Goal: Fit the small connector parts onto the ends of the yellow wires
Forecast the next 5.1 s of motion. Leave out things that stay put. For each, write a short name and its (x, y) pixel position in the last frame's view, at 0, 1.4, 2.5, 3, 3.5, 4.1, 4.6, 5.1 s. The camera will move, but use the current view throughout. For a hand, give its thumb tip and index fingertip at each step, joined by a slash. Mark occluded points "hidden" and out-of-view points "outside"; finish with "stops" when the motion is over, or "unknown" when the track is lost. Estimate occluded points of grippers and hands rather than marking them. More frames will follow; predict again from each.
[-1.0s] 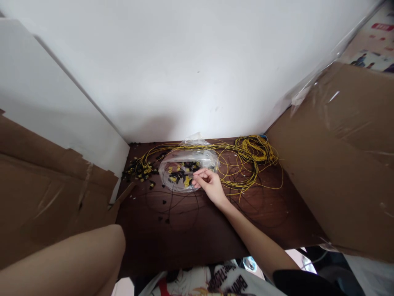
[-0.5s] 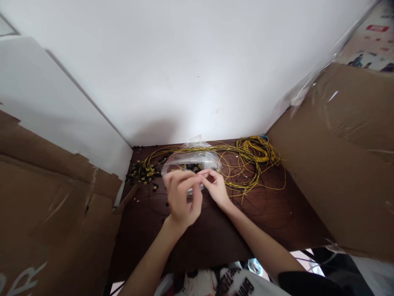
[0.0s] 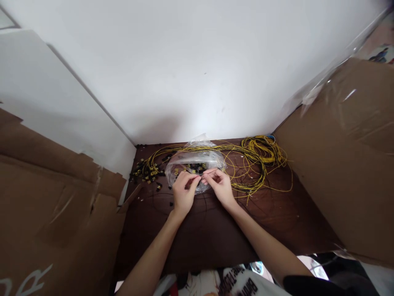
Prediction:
thin black wire: (205, 203) (200, 205) (197, 206) stops

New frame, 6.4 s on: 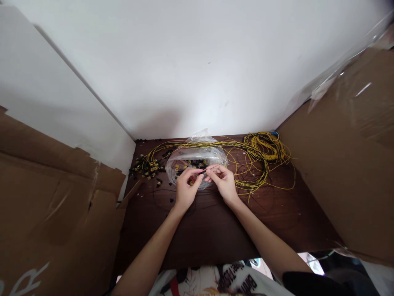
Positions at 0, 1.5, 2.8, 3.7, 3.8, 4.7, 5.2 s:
thin black wire: (196, 203) (199, 191) (199, 191) (199, 191) (199, 191) (180, 195) (180, 195)
small black connector part: (203, 172) (203, 172) (203, 172) (203, 172) (203, 172) (200, 175) (195, 177)
left hand: (202, 176)/(203, 172) (203, 176)/(204, 172) (203, 175)/(204, 172) (203, 176)/(204, 173) (203, 176)/(204, 173) (230, 194)/(244, 191) (236, 201)/(235, 200)
right hand: (207, 170)/(208, 170) (212, 167)/(212, 167) (209, 170)/(208, 170) (208, 170)/(209, 169) (209, 169)/(210, 169) (213, 174)/(214, 169) (222, 176)/(217, 175)

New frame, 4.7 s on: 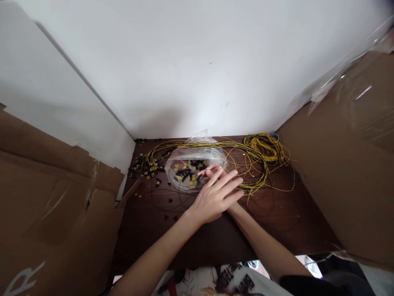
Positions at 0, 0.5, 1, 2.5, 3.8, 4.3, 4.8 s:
thin black wire: (179, 195) (179, 195) (186, 196) (193, 184) (186, 178) (208, 165) (208, 164)
small black connector part: (199, 176) (194, 177) (210, 172) (211, 167) (207, 170) hidden hidden
left hand: (229, 195)/(243, 192) (235, 203)/(234, 201) (236, 205)/(243, 205) (212, 170)/(211, 166) (203, 172)/(205, 167) (198, 168)/(200, 165) (195, 167)/(196, 163)
right hand: (212, 174)/(213, 169) (221, 177)/(217, 175) (217, 164)/(217, 165) (220, 165)/(221, 165) (214, 167)/(213, 165) (223, 163)/(221, 160) (229, 160)/(226, 162)

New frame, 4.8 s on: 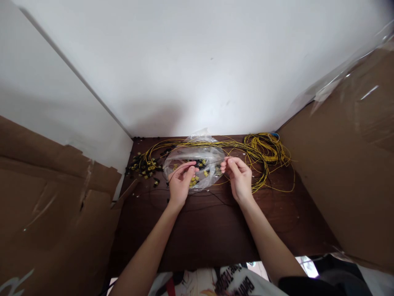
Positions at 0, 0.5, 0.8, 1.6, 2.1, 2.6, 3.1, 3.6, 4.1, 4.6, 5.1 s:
thin black wire: (208, 164) (206, 169) (198, 172) (202, 169) (185, 173) (182, 174) (181, 176) (182, 178) (182, 178) (183, 177) (183, 174)
small black connector part: hidden hidden hidden hidden hidden hidden (202, 170) (208, 169) (209, 168) (213, 167) (209, 168)
left hand: (194, 167)/(195, 163) (196, 168)/(196, 165) (201, 172)/(202, 168) (199, 169)/(200, 166) (197, 169)/(198, 166) (196, 169)/(197, 166) (199, 171)/(201, 167) (201, 171)/(203, 168) stops
right hand: (230, 160)/(226, 162) (216, 168)/(214, 163) (207, 174)/(206, 170) (213, 167)/(213, 166) (207, 174)/(204, 171) (200, 183)/(192, 181) (205, 174)/(203, 170) (211, 169)/(209, 169) (212, 168)/(209, 167) (217, 166)/(215, 166) (214, 167)/(210, 167)

